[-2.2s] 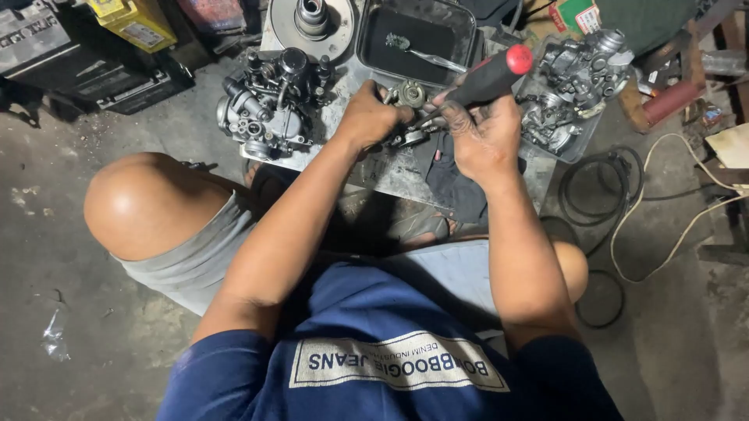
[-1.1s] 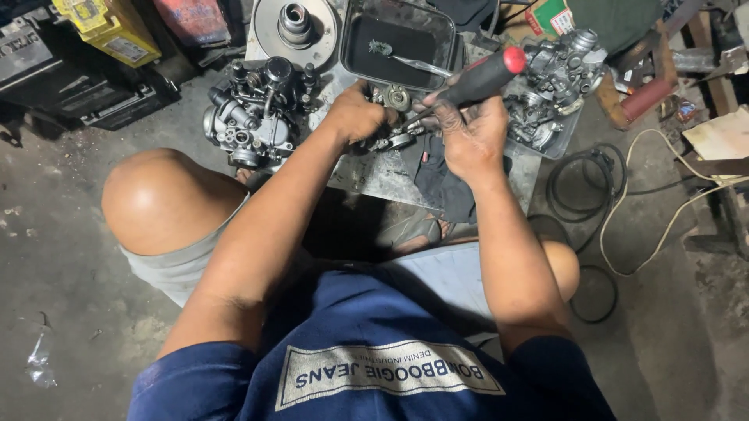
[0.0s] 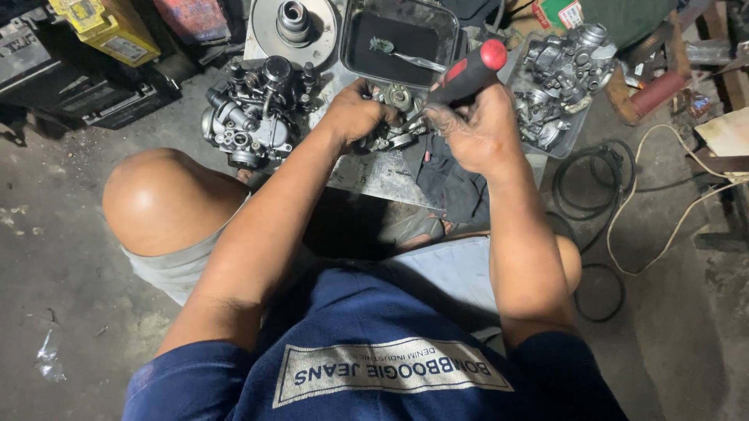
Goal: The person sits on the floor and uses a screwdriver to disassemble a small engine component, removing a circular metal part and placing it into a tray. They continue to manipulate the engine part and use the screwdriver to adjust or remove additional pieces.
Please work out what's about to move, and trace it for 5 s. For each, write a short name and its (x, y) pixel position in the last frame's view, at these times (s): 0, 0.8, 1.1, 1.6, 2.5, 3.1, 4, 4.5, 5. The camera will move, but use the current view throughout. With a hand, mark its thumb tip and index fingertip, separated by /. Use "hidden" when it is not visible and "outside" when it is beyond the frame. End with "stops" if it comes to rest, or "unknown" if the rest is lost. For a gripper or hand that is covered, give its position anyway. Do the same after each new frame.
red and black screwdriver: (453, 87) (447, 80) (457, 79) (456, 78) (464, 75) (473, 79) (464, 86) (475, 93) (481, 83)
right hand: (434, 117)/(441, 89) (442, 86)/(480, 15) (439, 83)/(482, 27) (447, 89)/(480, 20) (441, 73)/(488, 13) (455, 77)/(507, 29) (446, 97)/(488, 48) (452, 107)/(507, 47) (463, 99)/(494, 61)

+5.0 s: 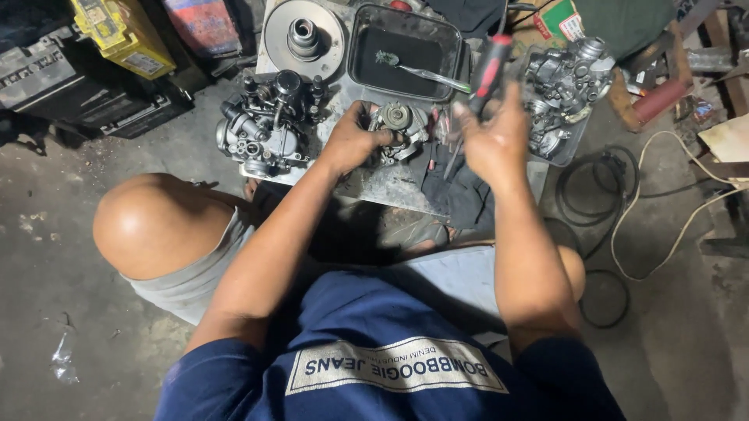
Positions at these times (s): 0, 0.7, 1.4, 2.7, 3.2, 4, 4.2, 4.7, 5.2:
red and black screwdriver: (480, 96) (439, 142) stops
grimy metal carburetor: (397, 130) (397, 123) (398, 125) (288, 53) (296, 53) (297, 53) (297, 54) (309, 50) (309, 50)
left hand: (391, 139)/(378, 115) (405, 148)/(377, 99) (392, 148)/(370, 109) (244, 32)/(256, 27) (268, 34)/(245, 13) (270, 29)/(248, 4) (273, 27)/(245, 3) (319, 38)/outside (451, 122)/(457, 92)
right hand: (461, 112)/(492, 75) (425, 160)/(456, 131) (426, 146)/(439, 127) (324, 114)/(330, 64) (327, 115)/(341, 69) (326, 119)/(338, 69) (328, 118)/(343, 69) (353, 124)/(370, 76) (441, 151)/(449, 121)

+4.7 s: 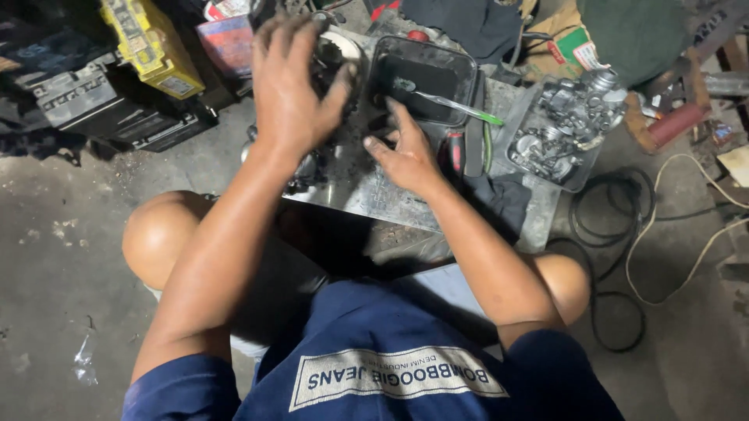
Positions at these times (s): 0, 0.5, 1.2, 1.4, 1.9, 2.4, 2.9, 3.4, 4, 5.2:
silver carburetor with round cap: (584, 103) (584, 103) (584, 103) (584, 103) (596, 118) (597, 124) (592, 125) (590, 126) (633, 116) (485, 137)
left hand: (344, 69)/(317, 22) (467, 146)/(473, 118) (562, 152)/(565, 116) (578, 131)/(567, 97) (558, 150)/(561, 111) (570, 164)/(558, 142) (576, 146)/(556, 98) (581, 143)/(584, 102) (602, 128)/(630, 87) (507, 163)/(463, 116)
right hand: (372, 145)/(389, 100) (457, 172)/(465, 143) (631, 162)/(638, 155) (629, 156)/(634, 144) (618, 145)/(630, 139) (619, 136)/(634, 134) (619, 139)/(636, 129) (613, 143)/(639, 138) (646, 150)/(706, 128) (522, 177)/(558, 138)

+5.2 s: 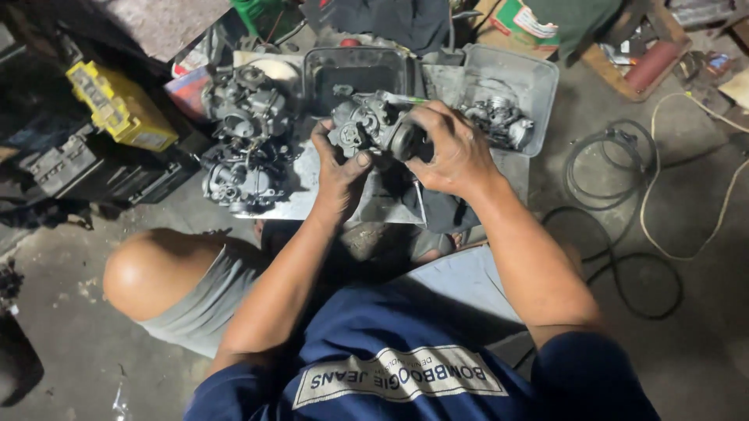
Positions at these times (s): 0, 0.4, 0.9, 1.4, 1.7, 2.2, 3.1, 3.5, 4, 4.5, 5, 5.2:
red and black screwdriver: (392, 132) (392, 132) (392, 132) (392, 132) (392, 132) (392, 132) (389, 150) (392, 153) (398, 86) (378, 89) (367, 97) (362, 108)
silver carburetor with round cap: (374, 129) (349, 163) (341, 170) (343, 165) stops
left hand: (370, 151)/(331, 118) (313, 160)/(316, 163) (304, 160)/(324, 168) (307, 161)/(302, 162) (348, 192)/(307, 141) (348, 185)/(315, 147) (351, 186)/(318, 141) (353, 186)/(317, 143) (344, 189)/(322, 144) (346, 187)/(323, 139) (346, 188)/(328, 143) (346, 188)/(330, 144)
right hand: (408, 157)/(410, 113) (372, 183)/(354, 140) (361, 194)/(345, 148) (360, 192)/(346, 142) (356, 186)/(341, 143) (365, 145)/(363, 136) (388, 177)/(405, 149) (390, 175)/(407, 148) (398, 132)/(418, 67) (370, 121)/(405, 66) (362, 131)/(379, 73) (352, 135)/(365, 76)

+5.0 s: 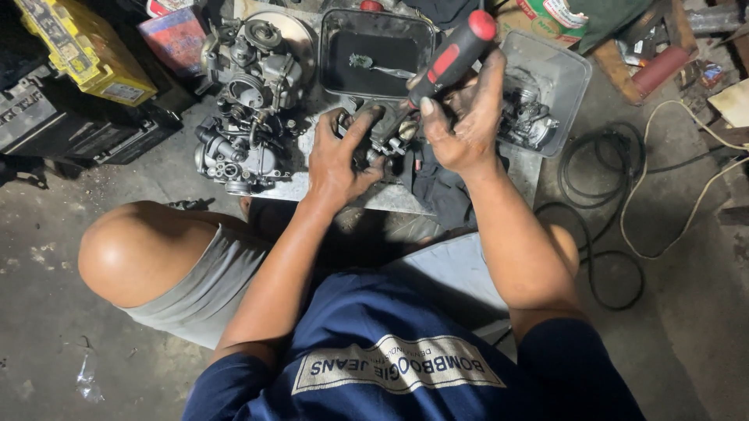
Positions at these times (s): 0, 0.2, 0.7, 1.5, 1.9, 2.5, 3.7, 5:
red and black screwdriver: (445, 68) (442, 79) (441, 81) (427, 95) (429, 92) (420, 84) (405, 109) (403, 130)
left hand: (378, 163)/(371, 112) (379, 164)/(374, 114) (382, 163)/(370, 115) (411, 151)/(373, 112) (404, 145)/(375, 112) (403, 148)/(376, 116) (376, 147)/(340, 112) (375, 142)/(353, 123)
right hand: (430, 105)/(465, 43) (422, 108)/(453, 43) (408, 105)/(483, 22) (451, 62)/(443, 51) (463, 65)/(454, 55) (460, 54)/(448, 30) (401, 118)/(405, 68) (393, 145)/(393, 106)

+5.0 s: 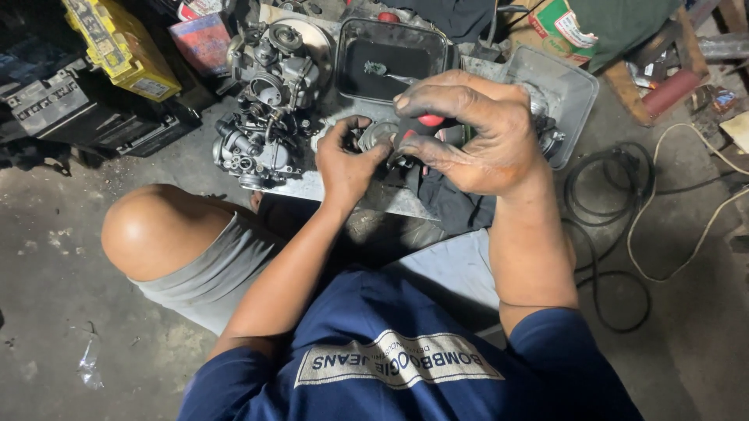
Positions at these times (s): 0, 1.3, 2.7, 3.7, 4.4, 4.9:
red and black screwdriver: (415, 131) (419, 112) stops
right hand: (405, 145)/(408, 107) (424, 127)/(419, 55) (411, 118)/(424, 50) (418, 123)/(419, 61) (415, 117)/(423, 60) (405, 125)/(418, 71)

